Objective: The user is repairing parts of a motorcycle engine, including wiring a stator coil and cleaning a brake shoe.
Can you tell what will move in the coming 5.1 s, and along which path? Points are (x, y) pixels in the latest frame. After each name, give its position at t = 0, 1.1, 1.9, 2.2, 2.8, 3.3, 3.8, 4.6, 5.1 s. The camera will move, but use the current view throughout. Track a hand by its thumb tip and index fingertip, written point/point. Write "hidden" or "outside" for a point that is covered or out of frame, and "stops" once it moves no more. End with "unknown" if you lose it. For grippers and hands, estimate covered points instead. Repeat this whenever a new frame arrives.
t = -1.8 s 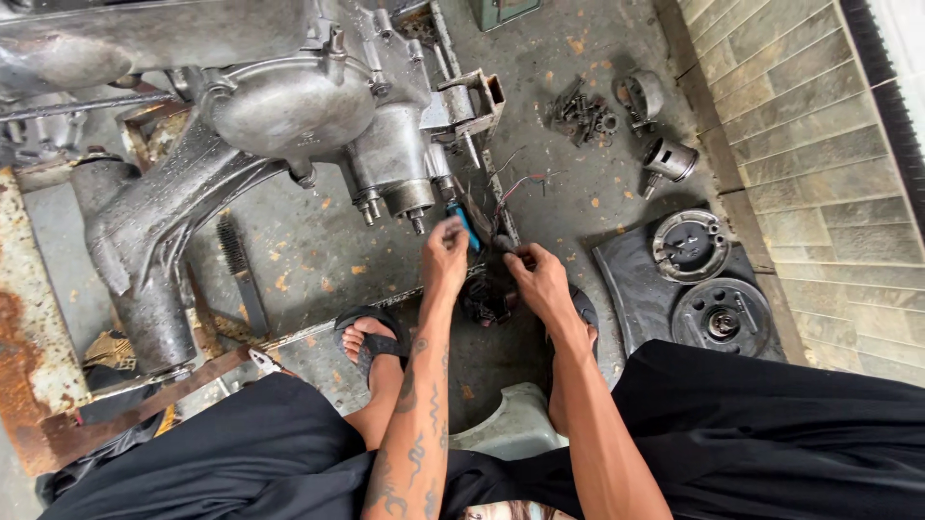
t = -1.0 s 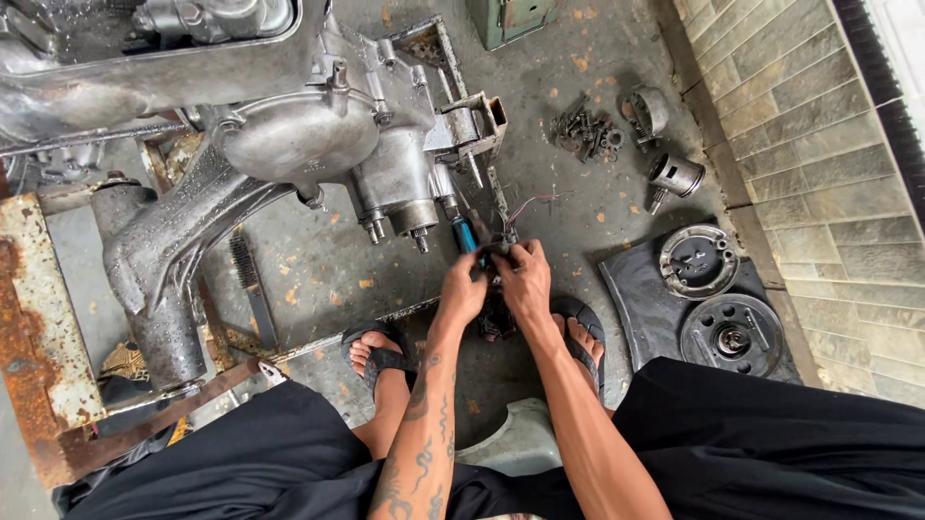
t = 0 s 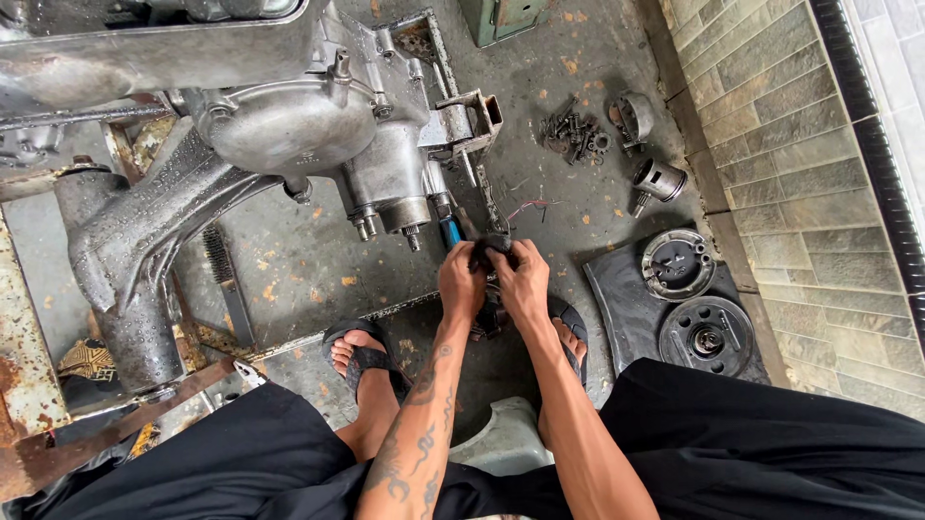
dark gray rag: (493, 247) (520, 243) (499, 249) (501, 249) (504, 247) (539, 219) (572, 202) (565, 268) (502, 255)
right hand: (491, 251)/(499, 256) (524, 243)/(522, 247) (490, 261)/(499, 249) (490, 257)/(503, 255) (495, 251)/(500, 249) (537, 219)/(541, 230) (571, 203)/(567, 211) (563, 273)/(561, 273) (491, 271)/(497, 270)

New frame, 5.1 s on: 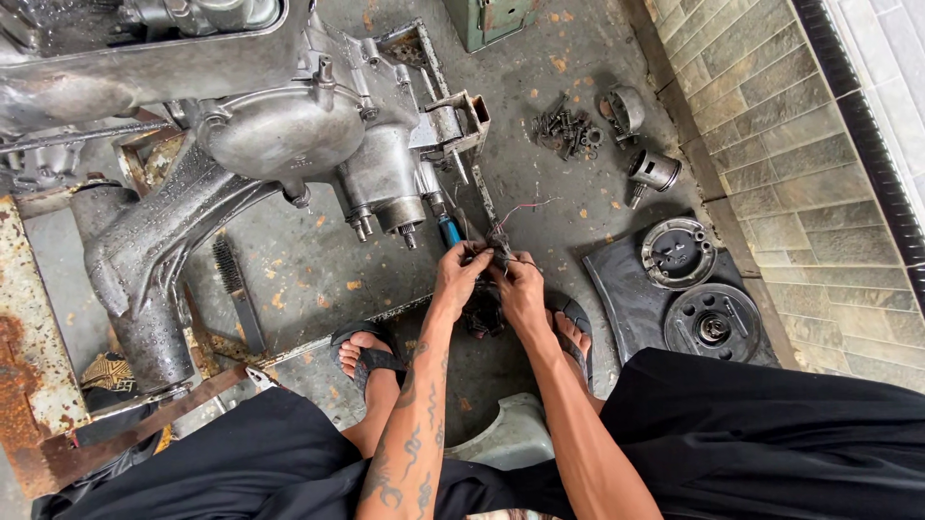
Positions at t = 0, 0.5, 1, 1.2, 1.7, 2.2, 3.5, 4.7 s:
dark gray rag: (500, 251) (501, 253) (499, 252) (499, 252) (545, 203) (526, 253) (503, 250) (644, 192)
left hand: (492, 248)/(488, 249) (485, 258)/(490, 251) (486, 263)/(489, 255) (494, 260)/(488, 265) (486, 263)/(481, 257) (475, 242)/(475, 237) (486, 252)/(490, 247) (484, 261)/(491, 251)
right hand: (490, 267)/(496, 266) (496, 257)/(500, 256) (495, 254)/(502, 247) (493, 255)/(502, 247) (538, 208)/(540, 204) (523, 253)/(526, 258) (495, 254)/(496, 244) (664, 189)/(652, 197)

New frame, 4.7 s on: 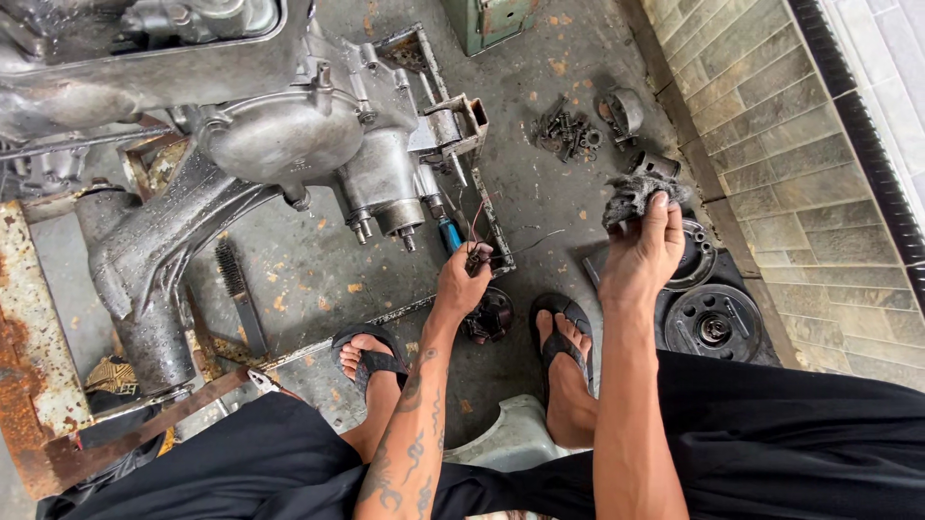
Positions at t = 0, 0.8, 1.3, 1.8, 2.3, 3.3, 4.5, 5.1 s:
dark gray rag: (640, 194) (499, 257) (496, 255) (500, 253) (499, 255) (533, 228) (475, 287) (455, 287)
left hand: (484, 263)/(491, 254) (482, 261)/(485, 252) (486, 263)/(485, 255) (487, 261)/(486, 256) (477, 258)/(480, 254) (484, 258)/(487, 257) (466, 282)/(466, 282) (443, 277)/(441, 279)
right hand: (660, 191)/(648, 198) (490, 266)/(493, 257) (492, 263)/(492, 253) (495, 261)/(494, 252) (494, 256)/(493, 247) (526, 228)/(526, 223) (468, 298)/(480, 298) (453, 339)/(499, 287)

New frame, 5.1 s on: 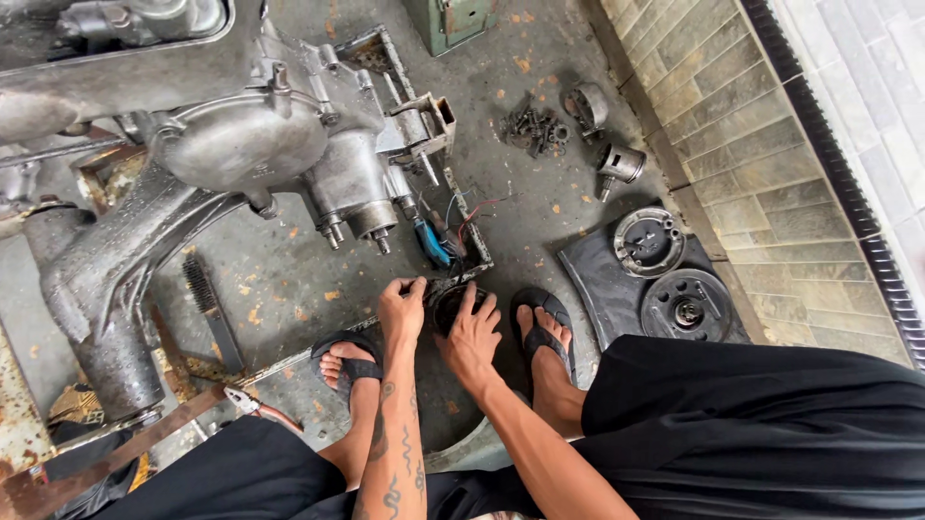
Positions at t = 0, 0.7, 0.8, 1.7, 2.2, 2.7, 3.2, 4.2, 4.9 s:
round stator coil with wires: (455, 309) (497, 291) (526, 276) (585, 270) (594, 271) stops
dark gray rag: (432, 287) (450, 285) (460, 283) (477, 290) (475, 282) (487, 268) (516, 272) (611, 233) (616, 247)
left hand: (419, 278)/(417, 281) (437, 274)/(437, 275) (448, 273)/(446, 274) (465, 278)/(462, 279) (466, 271)/(465, 272) (445, 253)/(459, 265) (509, 255)/(512, 250) (610, 230)/(610, 217) (605, 243)/(609, 232)
right hand: (432, 339)/(475, 285) (478, 316)/(517, 271) (506, 301)/(545, 255) (573, 300)/(593, 251) (530, 275)/(551, 253) (531, 252)/(529, 254) (634, 242)/(638, 233) (634, 250)/(633, 241) (638, 249)/(640, 241)

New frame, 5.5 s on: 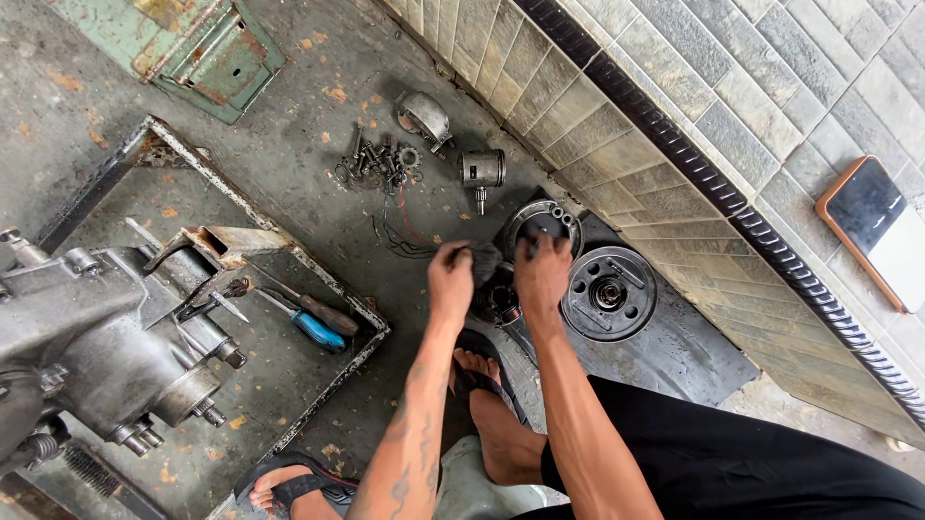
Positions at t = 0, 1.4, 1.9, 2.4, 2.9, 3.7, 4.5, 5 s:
dark gray rag: (484, 261) outside outside outside outside outside outside outside
curved metal brake shoe: (515, 224) (260, 376) (139, 451) (103, 482) (111, 470) (91, 507) (99, 507) (114, 497)
left hand: (471, 253)/(476, 243) outside outside outside outside outside outside outside
right hand: (529, 244)/(537, 236) outside outside outside outside outside outside outside

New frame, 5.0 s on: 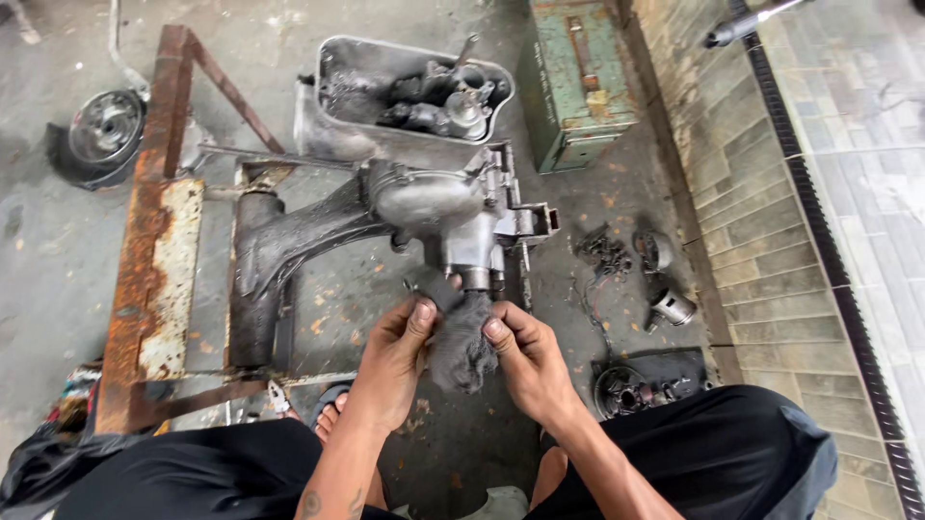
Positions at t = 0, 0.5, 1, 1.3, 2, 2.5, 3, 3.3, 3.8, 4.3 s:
dark gray rag: (462, 344) (496, 327) (535, 309) (519, 318) (534, 299) (531, 301) (522, 315) (532, 304) (482, 323) (453, 330)
curved metal brake shoe: (437, 289) (464, 288) (496, 294) (487, 292) (510, 311) (496, 300) (477, 281) (470, 284) (411, 290) (413, 284)
left hand: (436, 313)/(449, 281) (482, 314)/(489, 297) (518, 338)/(529, 321) (500, 339)/(502, 315) (515, 343)/(522, 317) (504, 330)/(509, 321) (493, 307)/(497, 299) (481, 305)/(485, 292) (382, 287)/(387, 273) (424, 302)/(430, 287)
right hand: (482, 327)/(478, 338) (519, 317)/(496, 324) (557, 305)/(541, 296) (531, 330)/(519, 305) (540, 318)/(524, 323) (520, 322)/(527, 343) (509, 333)/(502, 308) (530, 323)/(520, 306) (487, 331)/(473, 334) (489, 319)/(481, 296)

